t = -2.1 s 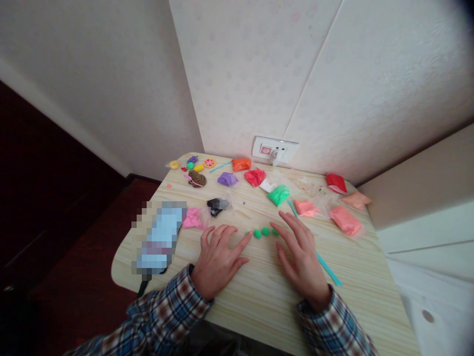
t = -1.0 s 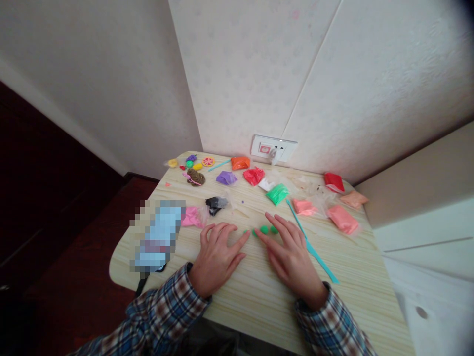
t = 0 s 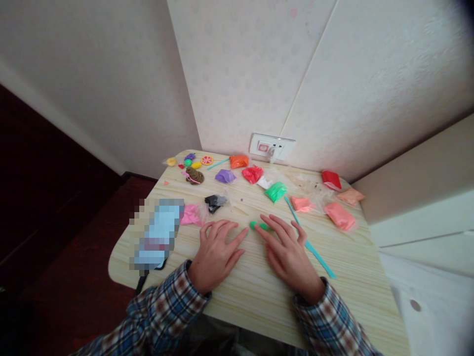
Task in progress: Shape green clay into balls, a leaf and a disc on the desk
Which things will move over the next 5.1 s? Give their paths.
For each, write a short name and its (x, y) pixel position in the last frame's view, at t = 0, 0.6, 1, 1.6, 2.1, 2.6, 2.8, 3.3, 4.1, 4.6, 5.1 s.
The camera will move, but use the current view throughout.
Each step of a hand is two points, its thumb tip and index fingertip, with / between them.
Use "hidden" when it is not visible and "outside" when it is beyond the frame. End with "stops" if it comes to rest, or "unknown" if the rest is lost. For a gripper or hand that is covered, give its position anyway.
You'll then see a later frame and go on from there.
green clay piece: hidden (243, 233) (243, 232) (243, 233) (245, 230) (244, 232) (245, 232) (245, 232) (250, 232) (257, 232) (247, 226)
left hand: (241, 248)/(248, 232) (240, 245)/(244, 230) (247, 239)/(245, 229) (245, 237)/(246, 225) (245, 234)/(245, 228) (247, 236)/(245, 229) (246, 236)/(245, 229) (246, 236)/(245, 229) (249, 234)/(253, 229) (257, 234)/(264, 229) (250, 226)/(249, 224)
right hand: (270, 245)/(254, 224) (271, 245)/(255, 223) (272, 244)/(257, 223) (272, 237)/(266, 221) (256, 229)/(254, 221) (257, 233)/(254, 228) (258, 234)/(256, 224) (266, 231)/(262, 225) (265, 235)/(259, 230) (266, 239)/(265, 226) (272, 234)/(269, 226)

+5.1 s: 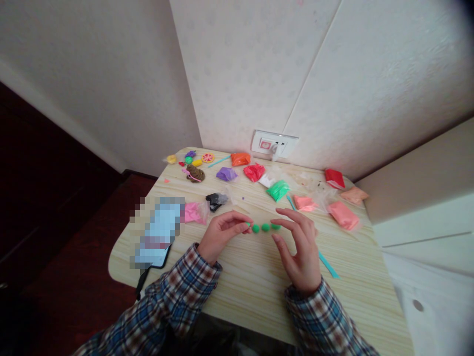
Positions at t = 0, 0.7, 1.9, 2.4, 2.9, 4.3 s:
green clay piece: (249, 225) (248, 226) (247, 228) (253, 232) (260, 234) hidden
left hand: (252, 225)/(251, 223) (251, 231)/(250, 223) (252, 230)/(251, 221) (258, 235)/(254, 229) (260, 238)/(260, 231) unknown
right hand: (275, 233)/(271, 225) (277, 233)/(271, 225) (276, 234)/(267, 226) (262, 240)/(262, 236) (263, 238)/(262, 242) (357, 110)/(330, 97)

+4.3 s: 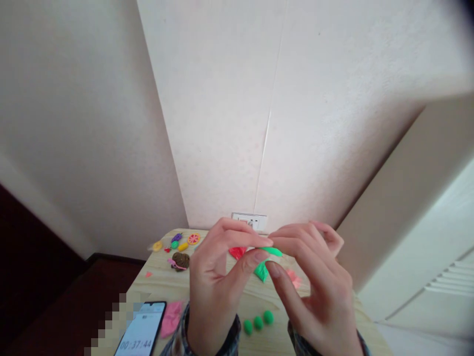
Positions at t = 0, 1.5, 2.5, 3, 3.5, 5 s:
green clay piece: (271, 250) (261, 251) (270, 247) (274, 252) stops
left hand: (266, 249)/(272, 249) (270, 249)/(273, 251) (275, 246)/(274, 248) (272, 244)/(271, 250) (277, 248)/(280, 248) (276, 253)/(279, 252)
right hand: (271, 258)/(258, 251) (291, 248)/(284, 251) (274, 256)/(277, 273) (280, 256)/(286, 282) (277, 259)/(282, 281) (272, 262)/(283, 277)

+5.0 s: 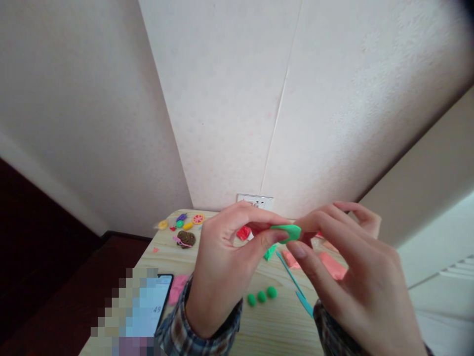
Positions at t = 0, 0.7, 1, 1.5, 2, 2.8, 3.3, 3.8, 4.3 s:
green clay piece: (286, 232) (289, 234) (286, 235) (285, 241) (294, 238) (305, 248) (304, 245) (301, 242) (296, 240)
left hand: (289, 230)/(294, 229) (286, 224)/(289, 224) (284, 219)/(269, 219) (278, 214)/(280, 211) (292, 236)/(290, 240) (315, 253)/(308, 258) (326, 268)/(315, 253) (319, 263)/(310, 252) (294, 234)/(281, 253)
right hand: (284, 239)/(296, 256) (289, 245)/(299, 260) (302, 245)/(294, 218) (297, 239)/(292, 238) (302, 228)/(303, 244) (310, 229)/(307, 247) (309, 222)/(314, 249) (313, 224)/(314, 252) (305, 236)/(288, 244)

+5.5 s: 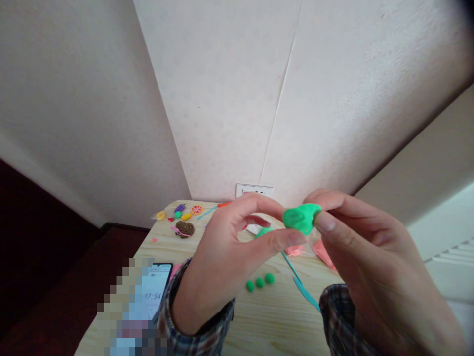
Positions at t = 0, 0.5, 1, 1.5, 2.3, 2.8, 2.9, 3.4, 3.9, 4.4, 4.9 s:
green clay piece: (301, 219) (304, 225) (303, 227) (304, 220) (294, 222) (295, 225) (295, 225) (291, 231) (291, 224) (293, 228) (287, 223)
left hand: (316, 230)/(299, 227) (306, 238)/(300, 230) (301, 234)/(296, 242) (314, 238)/(306, 232) (294, 227)/(294, 232) (302, 239)/(295, 236) (303, 238)/(297, 231) (301, 237)/(293, 242) (303, 238)/(294, 236) (309, 248)/(298, 236) (306, 241)/(296, 236)
right hand: (310, 218)/(306, 223) (300, 222)/(308, 234) (304, 224)/(295, 231) (300, 212)/(296, 227) (294, 227)/(299, 241) (304, 222)/(296, 228) (302, 222)/(300, 231) (296, 226)/(301, 239) (301, 221)/(301, 233) (293, 225)/(300, 241) (308, 219)/(295, 204)

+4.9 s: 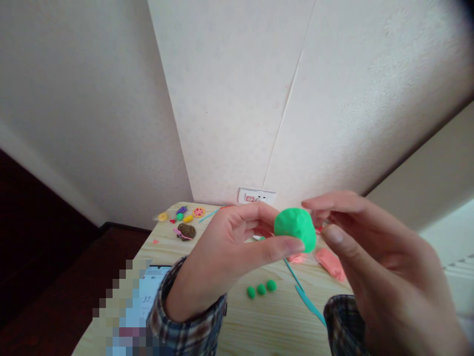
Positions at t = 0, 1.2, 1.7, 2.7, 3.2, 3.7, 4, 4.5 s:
green clay piece: (295, 229) (305, 230) (305, 230) (293, 218) (295, 223) (295, 229) (295, 225) (288, 223)
left hand: (315, 248)/(304, 243) (294, 222)/(300, 234) (292, 227)/(297, 235) (287, 219)/(300, 220) (282, 215)/(288, 227) (291, 216)/(300, 226) (285, 214)/(299, 225) (290, 216)/(299, 224)
right hand: (316, 226)/(303, 210) (304, 222)/(303, 219) (311, 221)/(306, 217) (307, 220)/(309, 225) (299, 223)/(301, 218) (299, 223)/(296, 220) (291, 228)/(289, 236) (283, 234)/(285, 239)

